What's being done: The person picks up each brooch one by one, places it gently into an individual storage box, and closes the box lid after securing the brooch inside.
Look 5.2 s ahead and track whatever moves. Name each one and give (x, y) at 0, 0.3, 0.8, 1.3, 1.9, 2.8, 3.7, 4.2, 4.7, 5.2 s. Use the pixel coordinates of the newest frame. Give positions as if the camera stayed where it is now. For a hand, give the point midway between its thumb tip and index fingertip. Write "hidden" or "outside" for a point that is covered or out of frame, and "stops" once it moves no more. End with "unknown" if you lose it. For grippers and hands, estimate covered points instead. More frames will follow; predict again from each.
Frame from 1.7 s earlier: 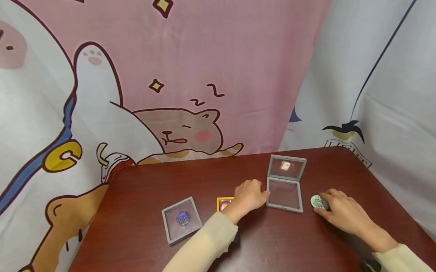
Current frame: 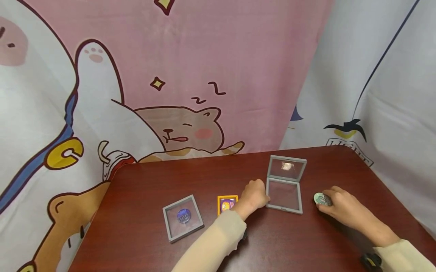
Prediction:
round pale green brooch: (322, 199) (322, 196) (321, 189) (315, 186) (298, 192) (284, 205) stops
gray hinged storage box with clear lid: (284, 186) (284, 188) (284, 191) (283, 194) (284, 198) (283, 199) (283, 199) (283, 200) stops
left hand: (272, 199) (272, 202) (271, 205) (272, 209) (272, 215) (273, 218) stops
right hand: (326, 201) (325, 197) (324, 190) (319, 188) (303, 194) (287, 207) (303, 189) (306, 177) (305, 178) (309, 184)

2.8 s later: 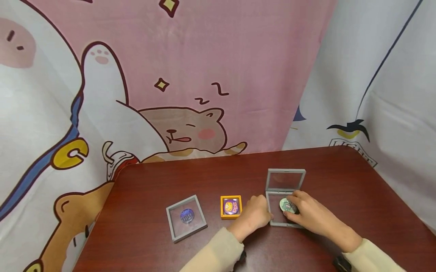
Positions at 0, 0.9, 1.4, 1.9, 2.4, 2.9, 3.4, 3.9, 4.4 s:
gray hinged storage box with clear lid: (286, 199) (286, 199) (286, 200) (286, 200) (287, 203) (287, 207) stops
right hand: (290, 207) (306, 189) (310, 177) (308, 178) (312, 184) (312, 196) (313, 212) (312, 221) (313, 224)

